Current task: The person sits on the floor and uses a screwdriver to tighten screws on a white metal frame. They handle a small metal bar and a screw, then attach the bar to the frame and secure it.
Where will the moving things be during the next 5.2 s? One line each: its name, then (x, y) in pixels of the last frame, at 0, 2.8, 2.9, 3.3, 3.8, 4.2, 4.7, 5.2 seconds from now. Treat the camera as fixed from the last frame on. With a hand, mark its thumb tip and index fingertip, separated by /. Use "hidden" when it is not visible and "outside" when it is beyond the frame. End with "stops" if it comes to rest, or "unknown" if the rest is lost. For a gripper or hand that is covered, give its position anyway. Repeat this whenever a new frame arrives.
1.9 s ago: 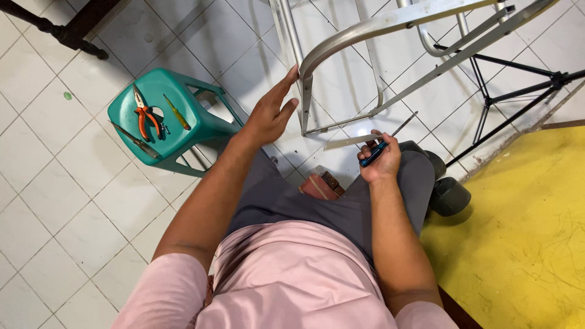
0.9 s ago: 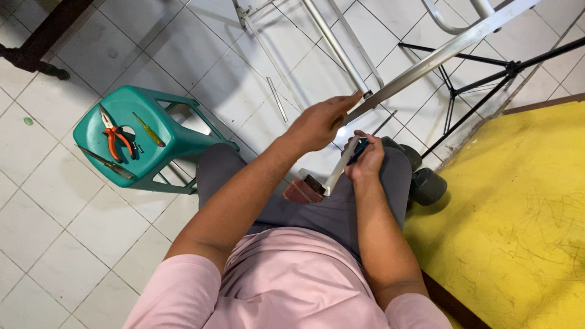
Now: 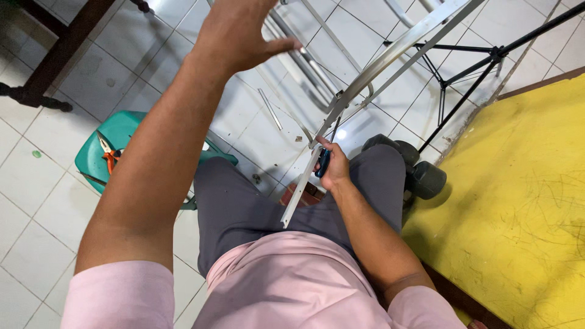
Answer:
silver tubular metal rack frame: (366, 59) hidden hidden (243, 67) (243, 81) (246, 82) (239, 87) (243, 81)
short aluminium bar with holes: (302, 186) (317, 182) (317, 180) (316, 180) (304, 167) (295, 178) (294, 179) (290, 181)
blue and black handled screwdriver: (327, 154) (341, 149) (342, 148) (342, 146) (335, 150) (324, 152) (328, 154) (327, 156)
right hand: (327, 144)/(315, 138) (342, 140)/(331, 136) (343, 140)/(332, 136) (342, 138)/(332, 137) (336, 140)/(328, 143) (325, 144)/(317, 146) stops

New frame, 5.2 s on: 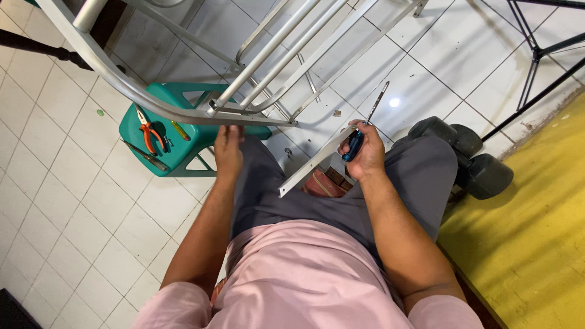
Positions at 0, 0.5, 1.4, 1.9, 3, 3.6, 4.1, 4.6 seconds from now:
silver tubular metal rack frame: (261, 59) (261, 59) (261, 59) (261, 59) (258, 8) outside outside outside
short aluminium bar with holes: (317, 160) (292, 160) (266, 129) (251, 148) (200, 114) (269, 101) (302, 116) (322, 112)
blue and black handled screwdriver: (360, 135) (342, 137) (321, 143) (306, 166) (335, 71) (516, 74) outside (410, 146)
left hand: (235, 129)/(240, 122) (312, 156)/(310, 136) (298, 150)/(299, 138) (293, 168)/(293, 158) (227, 140)/(221, 138) (280, 138)/(276, 133) (304, 150)/(303, 141) (322, 151)/(320, 141)
right hand: (362, 124)/(353, 126) (337, 128)/(333, 130) (307, 163)/(314, 153) (296, 175)/(302, 156) (301, 73)/(302, 37) (465, 72)/(480, 43) outside (399, 138)/(403, 129)

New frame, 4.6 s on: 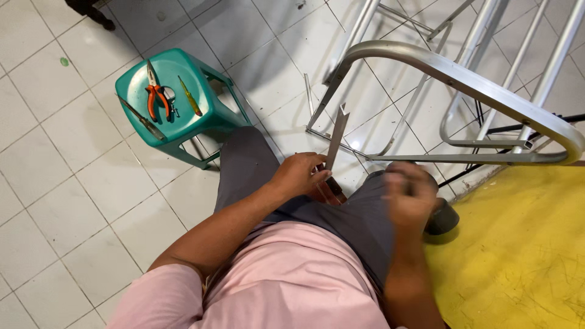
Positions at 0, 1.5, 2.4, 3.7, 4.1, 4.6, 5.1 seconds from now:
silver tubular metal rack frame: (452, 78) (452, 78) (438, 98) (444, 94) (444, 94) (444, 94) (453, 111)
short aluminium bar with holes: (336, 139) (365, 134) (365, 122) (350, 127) (346, 122) (346, 128) (375, 115)
blue and black handled screwdriver: (409, 186) (369, 165) (367, 165) (360, 176) (361, 168) (358, 169) (361, 162)
left hand: (329, 172)/(328, 163) (317, 92)/(326, 75) (301, 87)/(290, 76) (359, 147)/(360, 143) (356, 144)/(355, 136) (309, 115)/(307, 104) (323, 130)/(323, 122)
right hand: (402, 177)/(407, 170) (351, 172)/(357, 165) (355, 163)/(357, 158) (364, 165)/(350, 169) (352, 169)/(349, 163) (345, 169)/(342, 167) (350, 159)/(347, 157)

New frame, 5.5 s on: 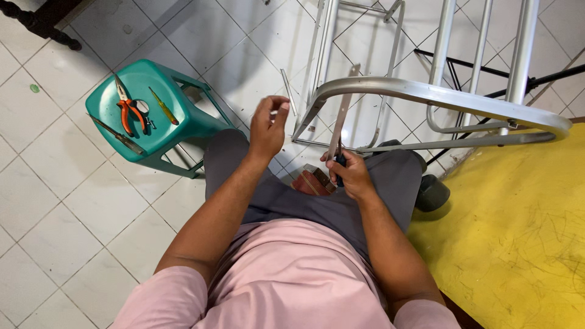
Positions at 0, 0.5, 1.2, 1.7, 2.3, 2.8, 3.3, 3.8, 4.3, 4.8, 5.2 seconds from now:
short aluminium bar with holes: (342, 111) (300, 137) (277, 140) (282, 147) (293, 142) (280, 169) (294, 183) stops
blue and black handled screwdriver: (340, 159) (322, 171) (310, 177) (326, 174) (320, 174) (325, 176) (335, 177) (338, 180) (339, 182) (333, 177) (334, 176)
left hand: (288, 107)/(290, 105) (311, 139)/(312, 137) (272, 125)/(290, 126) (272, 128)/(287, 130) (303, 144)/(311, 139) (283, 175)/(259, 140) (303, 186)/(304, 169) (308, 189)/(305, 177) stops
right hand: (328, 163)/(326, 158) (314, 182)/(312, 174) (298, 191)/(298, 191) (318, 179)/(316, 184) (312, 180)/(307, 181) (316, 188)/(310, 190) (316, 183)/(314, 184) (315, 188)/(319, 183) (315, 190)/(316, 187) (316, 186)/(313, 187) (315, 185)/(315, 185)

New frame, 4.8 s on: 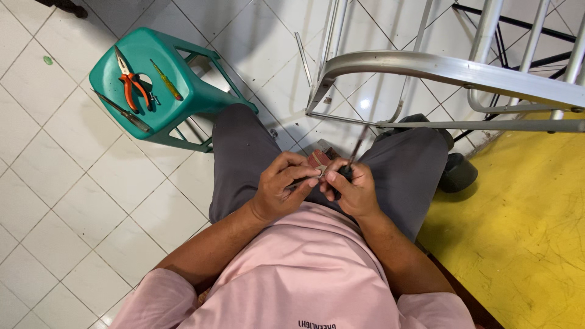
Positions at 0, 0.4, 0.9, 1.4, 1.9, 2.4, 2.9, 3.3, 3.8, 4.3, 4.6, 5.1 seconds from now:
short aluminium bar with holes: (306, 178) (306, 175) (306, 174) (307, 169) (271, 177) (264, 171) (259, 169) (261, 164) (299, 131) (302, 139) (309, 147) (334, 145)
blue and black handled screwdriver: (349, 164) (350, 162) (350, 162) (351, 162) (341, 156) (333, 156) (324, 158) (335, 152) (377, 143) (364, 146) (363, 151) (350, 153)
left hand: (317, 180)/(316, 170) (317, 179)/(318, 169) (318, 176)/(318, 166) (318, 171)/(319, 160) (322, 178)/(327, 165) (310, 174)/(316, 155) (307, 168)/(300, 159) (302, 164)/(295, 153) (280, 160)/(254, 131) (287, 140)/(281, 121) (306, 130)/(304, 131) (306, 108)/(310, 104)
right hand: (330, 174)/(327, 175) (329, 172)/(329, 172) (328, 173)/(329, 170) (327, 168)/(328, 168) (338, 156)/(327, 157) (329, 152)/(321, 150) (320, 152)/(313, 153) (318, 154)/(315, 157) (358, 140)/(359, 145) (350, 142)/(351, 152) (336, 151)/(334, 146) (328, 161)/(325, 155)

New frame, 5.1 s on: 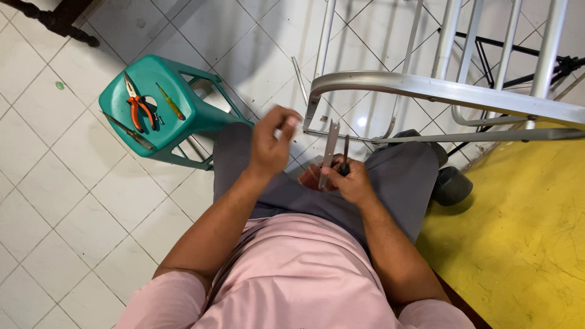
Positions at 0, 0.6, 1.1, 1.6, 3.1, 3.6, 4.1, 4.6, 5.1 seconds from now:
silver tubular metal rack frame: (434, 85) (391, 50) (308, 37) (300, 33) (290, 29) (294, 30) stops
short aluminium bar with holes: (329, 155) (402, 151) (438, 148) (415, 128) (392, 108) (387, 102) (389, 107) (408, 118) (451, 136)
blue and black handled screwdriver: (345, 163) (400, 170) (424, 158) (414, 134) (407, 113) (406, 110) (405, 112) (412, 136) (439, 143)
left hand: (299, 120)/(303, 117) (287, 75)/(277, 51) (230, 39)/(183, 9) (348, 111)/(350, 106) (344, 115)/(356, 103) (347, 116)/(355, 107) (347, 123)/(352, 108) (346, 109)/(347, 97) (360, 129)/(359, 121)
right hand: (324, 171)/(322, 165) (378, 161)/(378, 155) (408, 141)/(409, 144) (399, 120)/(397, 126) (383, 110)/(383, 104) (383, 106)/(384, 110) (383, 109)/(383, 112) (413, 116)/(407, 115) (447, 135)/(438, 131)

